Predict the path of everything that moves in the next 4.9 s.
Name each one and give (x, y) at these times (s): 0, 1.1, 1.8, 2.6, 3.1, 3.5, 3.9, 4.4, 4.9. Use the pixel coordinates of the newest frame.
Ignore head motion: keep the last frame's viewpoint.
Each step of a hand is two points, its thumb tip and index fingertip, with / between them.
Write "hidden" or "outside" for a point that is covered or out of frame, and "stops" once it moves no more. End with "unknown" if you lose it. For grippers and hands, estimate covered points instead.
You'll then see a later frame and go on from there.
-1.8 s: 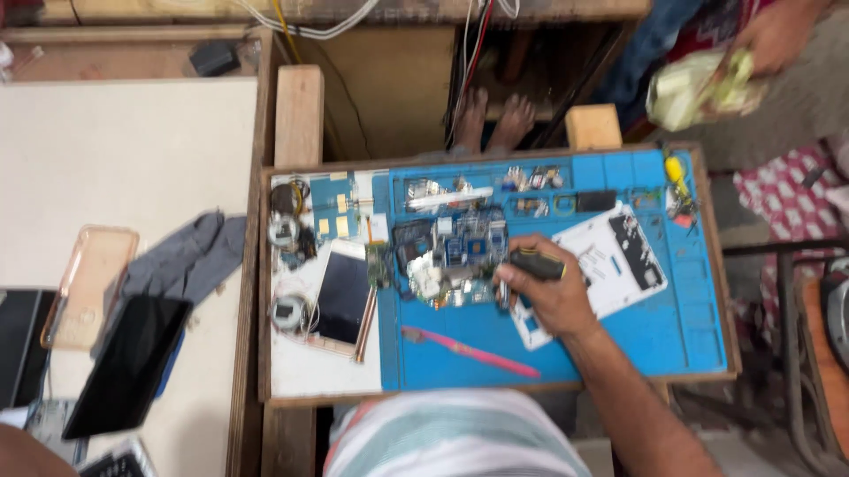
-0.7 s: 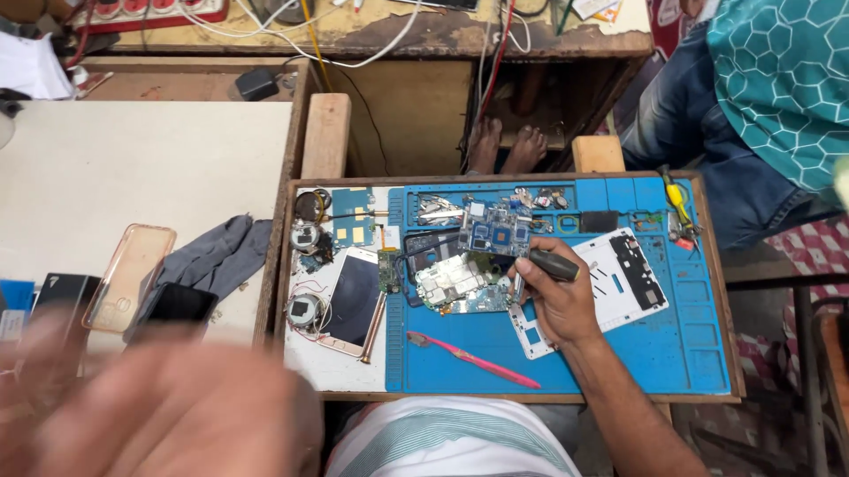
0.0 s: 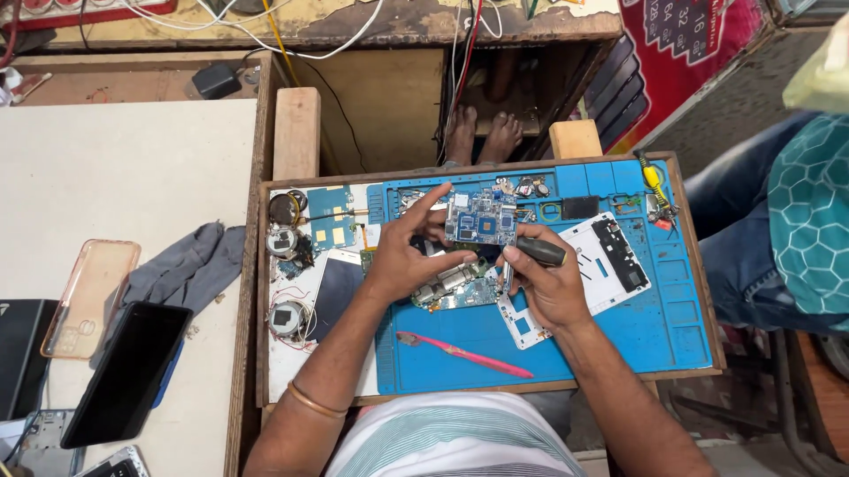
blue circuit board: (480, 219) (463, 219) (477, 234) (484, 225) (476, 232) (471, 237) (468, 237) (469, 235) (476, 230)
black and yellow screwdriver: (536, 249) (534, 267) (517, 275) (541, 250) (538, 252) (533, 255) (531, 258) (532, 257) (540, 255)
left hand: (471, 262)/(448, 183) (462, 252)/(443, 189) (469, 262)/(458, 201) (459, 252)/(455, 194) (434, 224)/(438, 215) (429, 228)/(430, 220) (427, 229)/(427, 222) (431, 225)/(430, 214) (464, 274)/(459, 201)
right hand: (510, 251)/(506, 233) (515, 269)/(521, 238) (497, 279)/(497, 250) (514, 254)/(518, 230) (509, 255)/(514, 231) (504, 261)/(508, 237) (501, 262)/(507, 239) (501, 262)/(507, 238) (508, 257)/(516, 234)

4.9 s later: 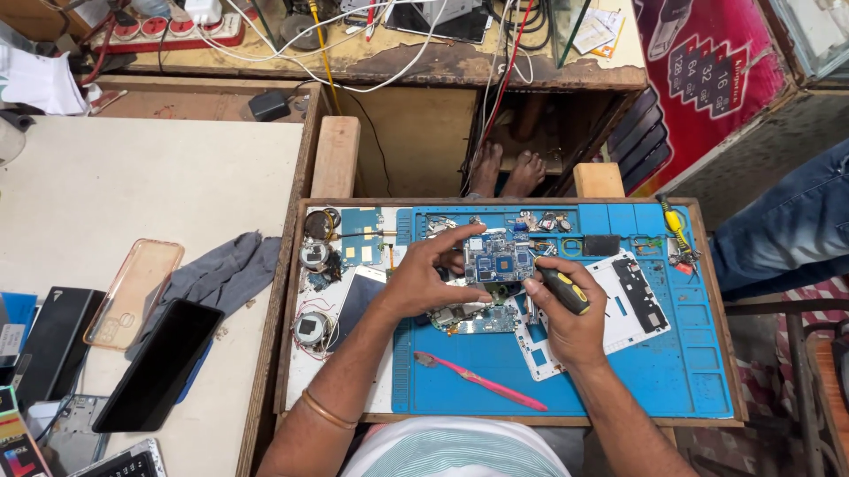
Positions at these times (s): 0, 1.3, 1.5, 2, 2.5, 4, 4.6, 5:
blue circuit board: (499, 258) (498, 285) (498, 283) (498, 288) (495, 264) (501, 257) (500, 263) (503, 264)
black and yellow screwdriver: (560, 288) (559, 295) (556, 293) (553, 294) (570, 290) (563, 285) (532, 315) (531, 314)
left hand: (484, 300)/(483, 229) (487, 317)/(495, 255) (486, 316)/(494, 255) (487, 319)/(495, 258) (484, 300)/(482, 240) (488, 292)/(477, 230) (488, 296)/(483, 235) (490, 299)/(487, 238)
right hand: (528, 286)/(537, 265) (530, 289)/(546, 266) (528, 289)/(542, 267) (527, 290)/(539, 270) (537, 287)/(556, 264) (537, 282)/(544, 262) (513, 317)/(524, 285) (514, 312)/(517, 286)

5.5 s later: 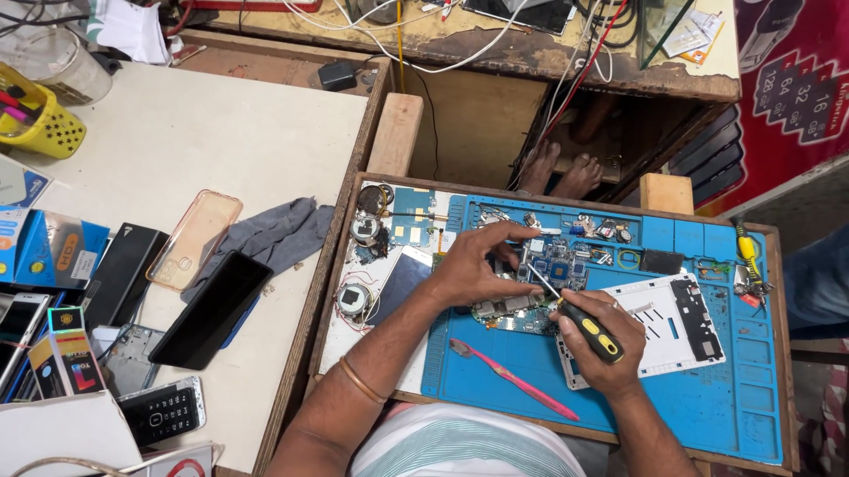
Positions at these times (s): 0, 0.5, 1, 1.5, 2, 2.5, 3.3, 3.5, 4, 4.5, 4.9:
black and yellow screwdriver: (582, 325) (620, 309) (610, 300) (603, 305) (607, 300) (605, 300) (617, 299) (615, 298) (614, 298) (633, 302) (586, 326)
left hand: (536, 296)/(539, 236) (528, 283)/(523, 222) (530, 287)/(530, 223) (515, 241)/(526, 231) (510, 245)/(525, 233) (508, 245)/(524, 234) (532, 291)/(537, 223) (535, 299)/(539, 221) (533, 296)/(536, 225) (534, 290)/(535, 223) (536, 293)/(542, 226)
right hand: (564, 318)/(568, 291) (607, 305)/(611, 278) (592, 291)/(591, 270) (574, 296)/(575, 278) (580, 293)/(579, 275) (578, 293)/(578, 275) (590, 290)/(591, 271) (588, 290)/(589, 272) (587, 291)/(587, 271) (603, 293)/(612, 272) (564, 322)/(573, 296)

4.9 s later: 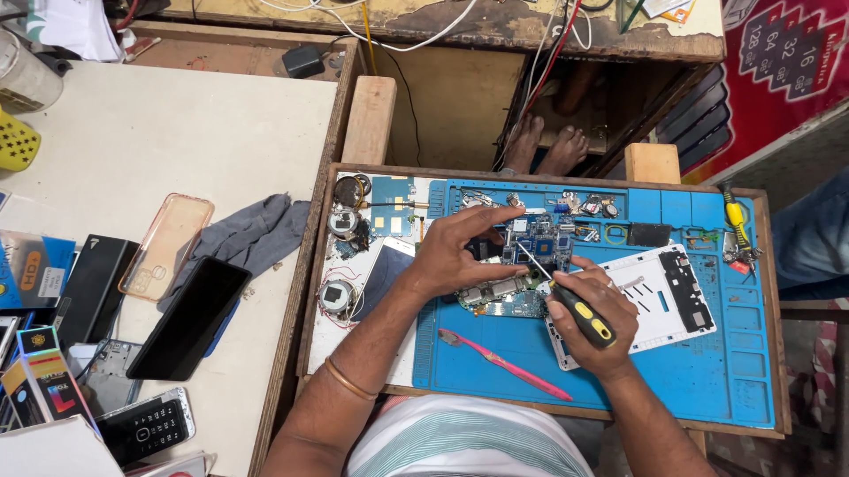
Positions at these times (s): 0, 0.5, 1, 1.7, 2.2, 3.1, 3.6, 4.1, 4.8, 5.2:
black and yellow screwdriver: (574, 307) (569, 306) (613, 289) (600, 276) (605, 275) (602, 277) stops
left hand: (522, 277)/(524, 208) (522, 279)/(526, 210) (516, 270)/(514, 197) (513, 267)/(515, 202) (494, 229)/(502, 218) (492, 225)/(499, 210) stops
right hand: (552, 304)/(560, 277) (547, 300)/(553, 274) (597, 283)/(601, 258) (570, 272)/(580, 246) (572, 271)/(586, 244) (571, 273)/(581, 247) stops

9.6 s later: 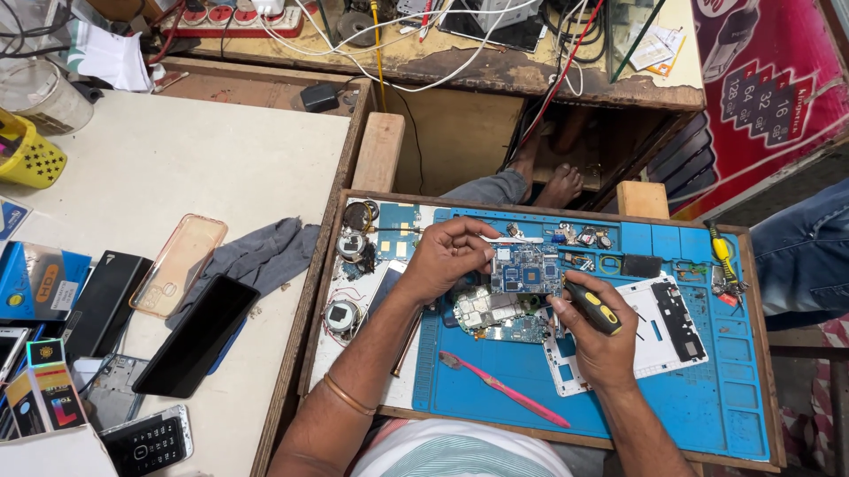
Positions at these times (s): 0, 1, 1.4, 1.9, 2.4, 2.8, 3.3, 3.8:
black and yellow screwdriver: (588, 303) (601, 301) (570, 328) (560, 330) (564, 335) (607, 298) (593, 305) (589, 309)
left hand: (489, 253)/(496, 236) (518, 295)/(514, 229) (521, 302)/(523, 236) (521, 304)/(524, 239) (518, 304)/(523, 238) (516, 295)/(514, 226) (498, 255)/(506, 231) (492, 254)/(498, 246)
right hand: (558, 305)/(565, 277) (577, 296)/(586, 273) (552, 324)/(560, 298) (543, 325)/(547, 296) (547, 331)/(548, 304) (581, 300)/(591, 274) (559, 303)/(564, 278) (554, 306)/(557, 281)

